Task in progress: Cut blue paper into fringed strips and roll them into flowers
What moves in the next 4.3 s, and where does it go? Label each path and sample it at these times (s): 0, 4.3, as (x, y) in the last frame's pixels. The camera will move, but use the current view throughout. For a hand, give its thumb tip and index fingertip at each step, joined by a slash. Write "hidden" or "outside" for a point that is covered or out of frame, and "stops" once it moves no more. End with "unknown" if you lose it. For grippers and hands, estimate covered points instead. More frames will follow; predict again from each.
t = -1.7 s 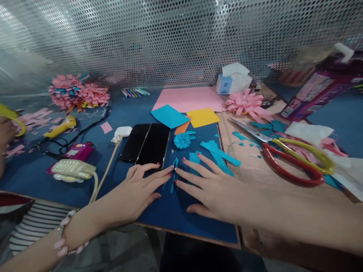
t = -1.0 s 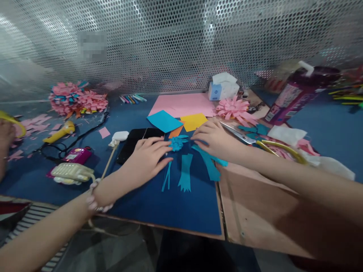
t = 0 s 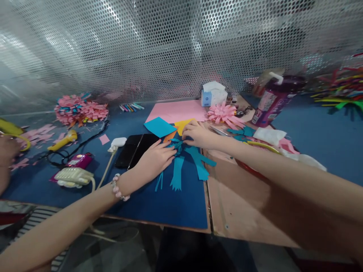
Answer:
large blue paper sheet: (160, 127) (175, 117)
left hand: (174, 157)/(178, 153) (163, 128)/(165, 127)
right hand: (184, 142)/(184, 141) (219, 144)/(210, 130)

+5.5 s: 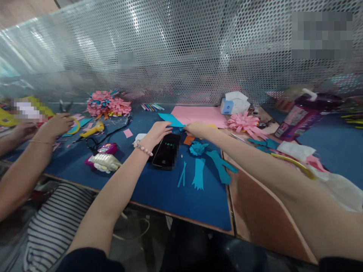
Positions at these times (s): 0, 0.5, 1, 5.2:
scissors with red and yellow handles: (269, 153) (269, 153) (269, 153) (244, 146)
small blue paper piece: hidden (182, 129) (180, 127) (192, 124)
left hand: (172, 123)/(172, 124) (173, 123)/(174, 123) (176, 125)/(177, 126) (195, 126)/(188, 132)
right hand: (187, 133)/(188, 132) (188, 132)/(189, 131) (185, 133)/(184, 129) (242, 163)/(243, 159)

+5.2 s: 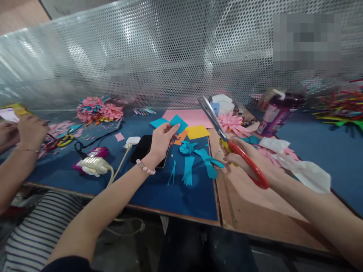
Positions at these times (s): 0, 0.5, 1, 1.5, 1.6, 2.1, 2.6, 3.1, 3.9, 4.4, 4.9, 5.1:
scissors with red and yellow handles: (225, 141) (225, 148) (222, 148) (222, 149) (222, 149) (221, 149) (221, 148) (222, 149) (239, 135) (238, 134) (235, 137) (234, 138)
small blue paper piece: (179, 124) (186, 123) (189, 125) (191, 127) (191, 127) (191, 128) (191, 127) (191, 127) (202, 167) (202, 167) stops
left hand: (181, 125)/(176, 132) (187, 124)/(185, 129) (190, 128)/(188, 131) (191, 129)/(186, 136) (192, 130)/(185, 137) (192, 130)/(185, 138) (193, 130)/(185, 137) (192, 130)/(185, 137) (204, 167)/(187, 165) (203, 167)/(187, 165) (202, 170)/(186, 169) (204, 170)/(187, 169)
right hand: (224, 156)/(226, 153) (229, 157)/(230, 157) (224, 155)/(227, 157) (225, 157)/(228, 159) (225, 157)/(228, 159) (224, 157)/(227, 158) (222, 158)/(225, 159) (223, 158)/(228, 159) (240, 147)/(244, 148) (236, 147)/(236, 145) (233, 147)/(233, 144) (230, 147)/(231, 144)

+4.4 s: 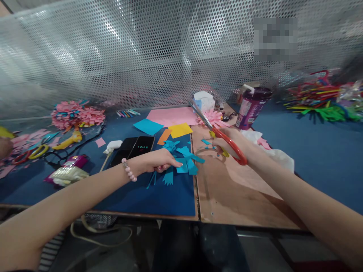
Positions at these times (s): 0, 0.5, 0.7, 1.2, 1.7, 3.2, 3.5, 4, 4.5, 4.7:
scissors with red and yellow handles: (213, 130) (211, 133) (210, 134) (210, 133) (210, 133) (209, 133) (207, 136) (205, 144) stops
small blue paper piece: (182, 165) (181, 168) (181, 168) (181, 167) (181, 167) (158, 119) (163, 121) (165, 125) (170, 125) (170, 125)
left hand: (183, 165)/(167, 165) (182, 168)/(165, 169) (183, 169)/(166, 169) (184, 167)/(167, 169) (184, 167)/(168, 169) (161, 122)/(162, 123) (165, 124)/(167, 124) (169, 129)/(169, 130) (172, 132)/(172, 130) (173, 132)/(173, 130)

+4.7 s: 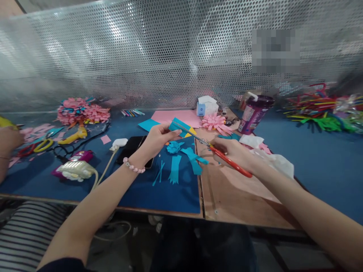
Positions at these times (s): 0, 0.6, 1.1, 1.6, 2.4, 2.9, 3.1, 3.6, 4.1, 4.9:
small blue paper piece: (180, 126) (181, 128) (181, 129) (180, 130) (172, 126) (170, 122) (169, 123) (173, 123) (177, 126) (178, 126)
left hand: (182, 133)/(181, 131) (183, 133)/(182, 132) (182, 135)/(181, 133) (181, 136)/(182, 134) (177, 127)/(172, 131) (173, 126)/(174, 126) (173, 126)/(174, 126) (176, 128)/(168, 116) (180, 131)/(171, 119) (180, 132)/(173, 119)

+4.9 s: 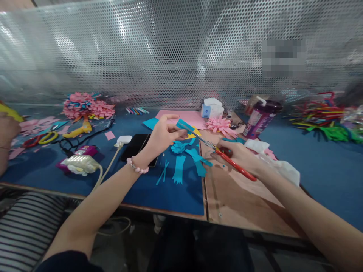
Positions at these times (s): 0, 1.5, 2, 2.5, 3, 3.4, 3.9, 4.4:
scissors with red and yellow handles: (216, 149) (217, 149) (213, 151) (211, 151) (216, 145) (226, 146) (228, 148) (228, 148)
small blue paper piece: (185, 125) (185, 127) (183, 128) (186, 130) (173, 131) (168, 132) (170, 130) hidden
left hand: (188, 132)/(180, 119) (187, 133)/(181, 120) (186, 134)/(181, 119) (188, 137)/(183, 119) (179, 136)/(176, 124) (168, 135)/(168, 131) (171, 135)/(167, 128) (171, 137)/(169, 132)
right hand: (212, 154)/(222, 156) (214, 154)/(226, 158) (211, 159)/(221, 158) (206, 158)/(219, 158) (215, 149)/(223, 153) (229, 152)/(237, 156) (195, 141)/(193, 137) (193, 143)/(192, 141)

